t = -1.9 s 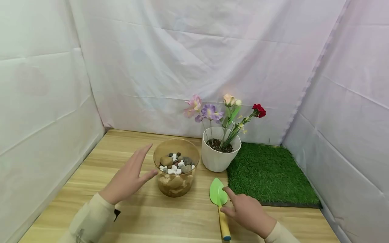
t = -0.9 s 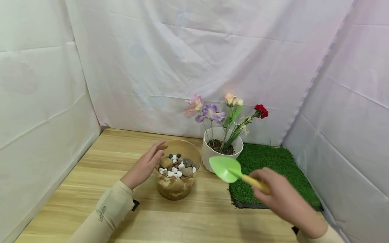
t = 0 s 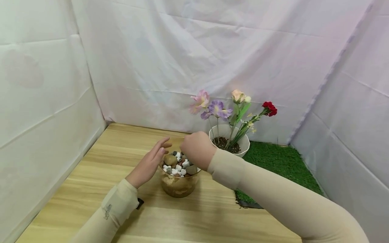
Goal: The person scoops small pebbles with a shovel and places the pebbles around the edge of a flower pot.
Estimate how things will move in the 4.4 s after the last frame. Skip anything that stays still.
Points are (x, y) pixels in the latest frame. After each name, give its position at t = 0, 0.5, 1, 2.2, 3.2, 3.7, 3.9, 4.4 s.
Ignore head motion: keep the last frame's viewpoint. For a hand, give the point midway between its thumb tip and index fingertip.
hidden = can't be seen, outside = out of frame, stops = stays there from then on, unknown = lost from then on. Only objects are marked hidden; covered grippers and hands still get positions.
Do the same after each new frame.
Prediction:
green shovel with yellow handle: (191, 149) (194, 149) (195, 149) (198, 152) (194, 155) (194, 151) (197, 150) (223, 135)
scoop of gray and white pebbles: hidden hidden hidden hidden (179, 157) (178, 153) (181, 150) (208, 132)
right hand: (192, 151) (195, 147) (197, 145) (201, 147) (204, 150) (206, 147) (210, 145) (238, 133)

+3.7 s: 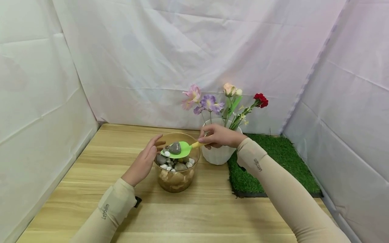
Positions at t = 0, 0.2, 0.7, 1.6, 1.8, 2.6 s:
green shovel with yellow handle: (188, 147) (191, 145) (216, 129) (233, 131) (235, 124) (197, 129)
scoop of gray and white pebbles: (173, 149) (176, 147) (201, 127) (215, 138) stops
right hand: (200, 143) (204, 140) (231, 126) (241, 130) (242, 125) (207, 129)

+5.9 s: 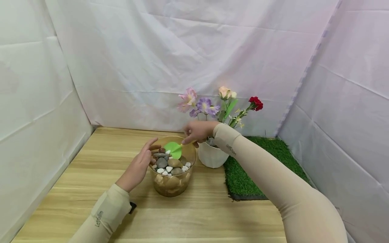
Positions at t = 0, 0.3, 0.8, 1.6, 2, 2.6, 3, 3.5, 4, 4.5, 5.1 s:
green shovel with yellow handle: (179, 147) (180, 147) (182, 146) (198, 137) (226, 132) (241, 134) (239, 127) (200, 129) (192, 141) (185, 151) (185, 150)
scoop of red, white and dark pebbles: hidden hidden (166, 151) (180, 138) (208, 130) (227, 135) hidden hidden hidden hidden hidden
right hand: (186, 143) (189, 143) (194, 143) (210, 136) (238, 131) (252, 132) (249, 127) (210, 131) (183, 150) (187, 149) (187, 148)

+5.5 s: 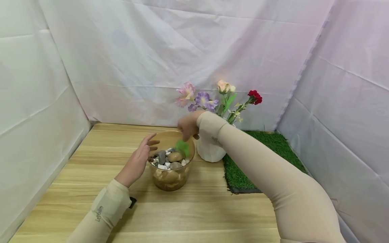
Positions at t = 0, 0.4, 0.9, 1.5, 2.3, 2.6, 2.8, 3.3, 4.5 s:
green shovel with yellow handle: (183, 144) (182, 146) (182, 145) (179, 145) (183, 146) (188, 144) (192, 139) (216, 125) (231, 132)
scoop of tan and gray pebbles: hidden (175, 149) (174, 149) (168, 148) (171, 150) (176, 146) (180, 140) (204, 124) (219, 132)
right hand: (187, 140) (187, 138) (186, 138) (188, 139) (193, 140) (198, 139) (203, 134) (227, 122) (239, 132)

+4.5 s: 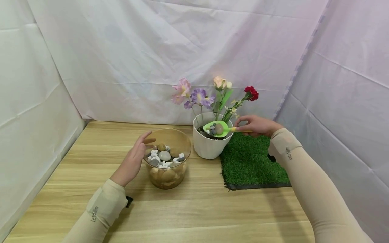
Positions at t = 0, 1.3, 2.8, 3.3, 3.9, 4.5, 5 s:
green shovel with yellow handle: (227, 129) (179, 126) (177, 142) (176, 144) (177, 144) (179, 142) (190, 140)
pair of large white and brown pebbles: hidden (170, 154) (170, 154) (167, 155) (162, 151) (157, 147) (168, 141)
right hand: (235, 129) (182, 124) (180, 137) (183, 137) (186, 137) (190, 136) (203, 134)

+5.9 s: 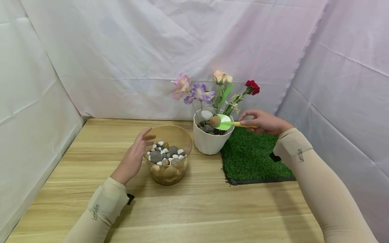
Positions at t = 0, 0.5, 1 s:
green shovel with yellow handle: (230, 124) (235, 121) (235, 106)
pair of large white and brown pebbles: (210, 119) (217, 117) (215, 130)
right hand: (240, 123) (245, 122) (243, 110)

